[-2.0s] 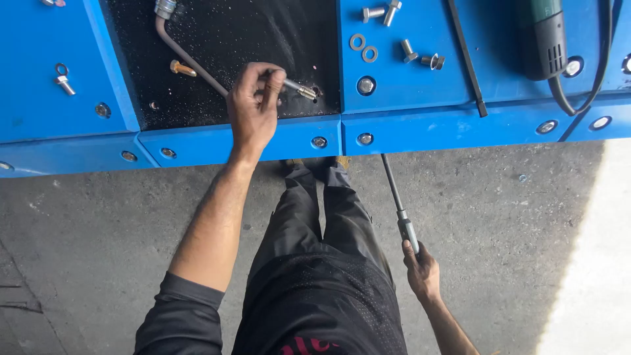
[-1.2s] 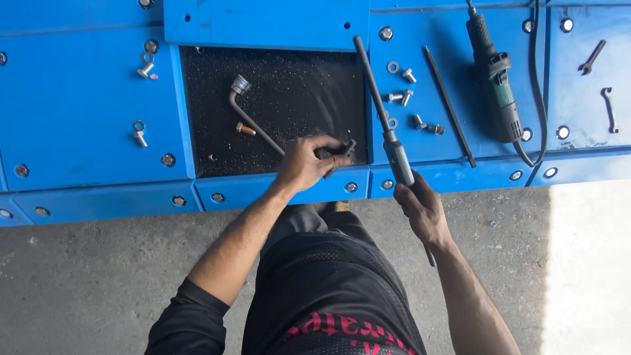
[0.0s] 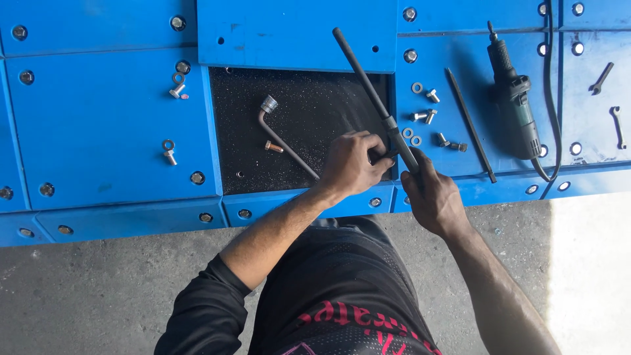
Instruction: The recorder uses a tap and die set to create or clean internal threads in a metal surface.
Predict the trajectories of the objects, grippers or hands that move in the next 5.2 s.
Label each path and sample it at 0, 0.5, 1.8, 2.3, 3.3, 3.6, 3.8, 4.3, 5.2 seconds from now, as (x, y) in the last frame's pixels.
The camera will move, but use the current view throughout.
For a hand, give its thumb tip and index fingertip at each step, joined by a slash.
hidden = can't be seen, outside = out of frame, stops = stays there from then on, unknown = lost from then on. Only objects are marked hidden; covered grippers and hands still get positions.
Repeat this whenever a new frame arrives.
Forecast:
long-handled steel tap wrench: (403, 151) (404, 155) (400, 160) (401, 153) (403, 151) (412, 167) (419, 175) (450, 161) (413, 180)
steel threading tap: (383, 158) (379, 155) (381, 162) (383, 156) (382, 154) (388, 162) (393, 168) (406, 186) hidden
left hand: (392, 162)/(380, 160) (387, 166)/(384, 150) (390, 152)/(390, 143) (390, 165)/(382, 159) (393, 161)/(392, 151) (399, 178)/(401, 161) (405, 188)/(404, 171) (436, 181)/(433, 165) (401, 188)/(404, 174)
right hand: (406, 175)/(415, 150) (406, 183)/(414, 160) (426, 192)/(412, 202) (424, 190)/(420, 191) (426, 197)/(439, 182) (436, 200)/(451, 186) (453, 207)/(449, 195) (487, 200)/(475, 200) (447, 225)/(442, 233)

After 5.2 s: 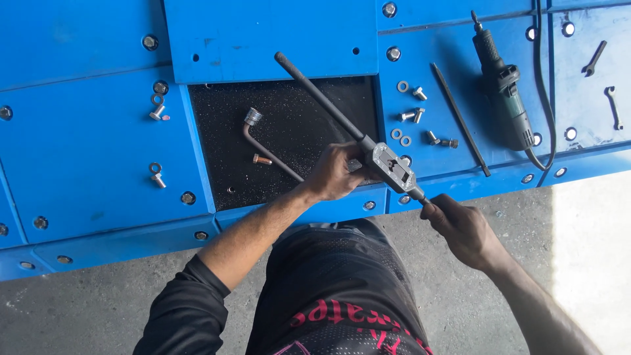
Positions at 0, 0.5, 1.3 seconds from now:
long-handled steel tap wrench: (392, 169) (370, 158) (356, 135)
left hand: (379, 178)/(380, 163) (357, 167)/(360, 155) (337, 172)/(346, 186)
right hand: (430, 209)/(429, 219) (412, 219)/(411, 242) (406, 118)/(404, 82)

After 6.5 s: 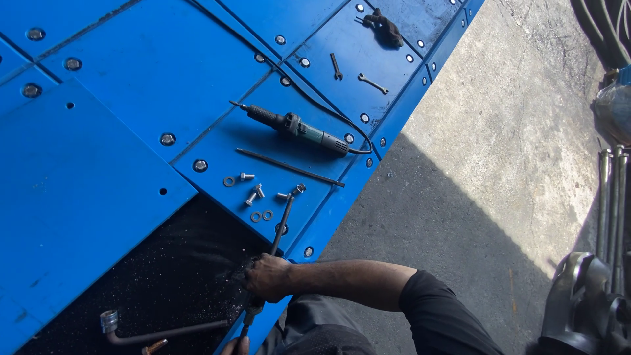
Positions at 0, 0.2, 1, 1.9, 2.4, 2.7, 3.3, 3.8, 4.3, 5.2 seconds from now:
long-handled steel tap wrench: (259, 291) (266, 285) (275, 283) (276, 284) (271, 274) (266, 278) (265, 274) (264, 279) (252, 274) (266, 255)
steel threading tap: (240, 270) (245, 268) hidden hidden (260, 264) (255, 265) (253, 262) (260, 264) (241, 270) (254, 249)
right hand: (264, 298)/(263, 286) (264, 292)/(259, 278) (271, 293)/(265, 274) (277, 294)/(282, 279) (274, 290)/(270, 266) (269, 287)/(262, 263) (270, 277)/(265, 261) (272, 279)/(269, 264) (271, 281)/(270, 254) (329, 219)/(340, 216)

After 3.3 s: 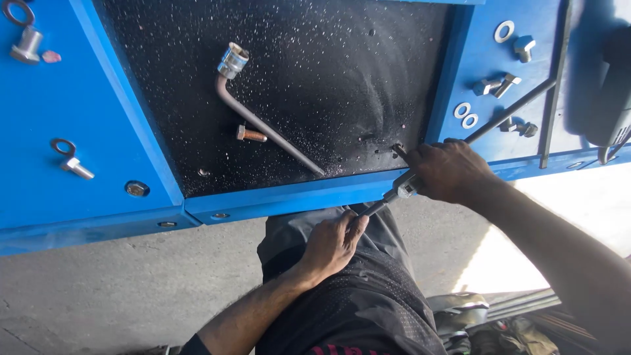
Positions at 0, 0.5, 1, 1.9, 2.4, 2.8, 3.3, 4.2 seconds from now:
long-handled steel tap wrench: (414, 179) (417, 185) (418, 172) (433, 162) (451, 165) (436, 167) (438, 160) (447, 153)
steel threading tap: (402, 155) (406, 162) (405, 157) (433, 147) (460, 147) (442, 144) (446, 129) (454, 121)
left hand: (365, 223)/(357, 230) (363, 216)/(355, 219) (381, 155)/(371, 140) (384, 156)/(379, 146) (358, 109)/(361, 95) (310, 75)/(324, 121) (306, 58)/(325, 97) (315, 39)/(336, 84)
right hand: (414, 186)/(419, 165) (414, 188)/(420, 170) (404, 187)/(420, 159) (497, 172)/(503, 176) (490, 184)/(496, 183) (485, 195)/(487, 211) (487, 192)/(492, 210) (494, 187)/(498, 208)

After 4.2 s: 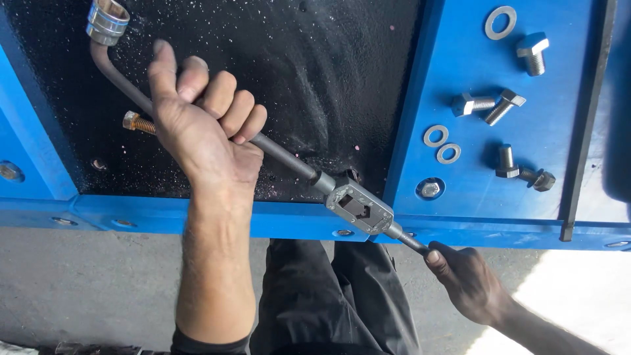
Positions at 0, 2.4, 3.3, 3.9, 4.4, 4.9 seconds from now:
long-handled steel tap wrench: (359, 207) (397, 235) (377, 252) (354, 264) (435, 233) (458, 230)
steel threading tap: (352, 177) (345, 204) (339, 213) (335, 200) (327, 216) (247, 211)
left hand: (149, 50)/(189, 109) (319, 279)/(317, 254) (292, 205)/(292, 188) (242, 242)/(225, 222) (320, 221)/(322, 204) (269, 245)/(244, 247)

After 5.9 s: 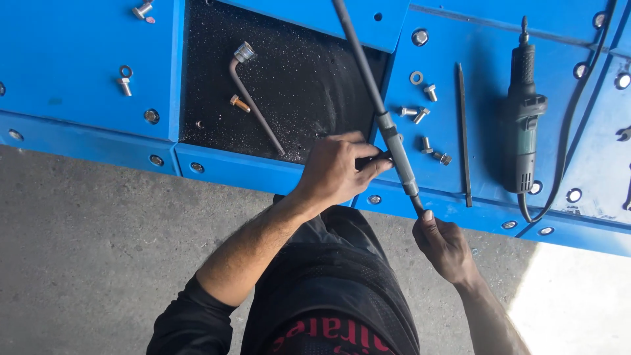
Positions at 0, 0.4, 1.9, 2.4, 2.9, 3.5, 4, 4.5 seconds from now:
long-handled steel tap wrench: (399, 158) (394, 160) (348, 217) (344, 212) (355, 190) (332, 200) (374, 167) (344, 189)
steel threading tap: (375, 159) (366, 162) (298, 203) hidden hidden hidden (336, 163) hidden
left hand: (388, 167)/(378, 158) (381, 175)/(384, 159) (321, 220)/(322, 211) (320, 215)/(318, 208) (322, 221)/(332, 200) (315, 198)/(322, 191) (147, 164)/(251, 111) (167, 103)/(214, 70)
right hand: (430, 213)/(423, 244) (426, 227)/(420, 243) (384, 275)/(373, 291) (389, 275)/(378, 277) (391, 257)/(384, 279) (387, 247)/(396, 256) (395, 232)/(395, 261) (388, 238)/(394, 251)

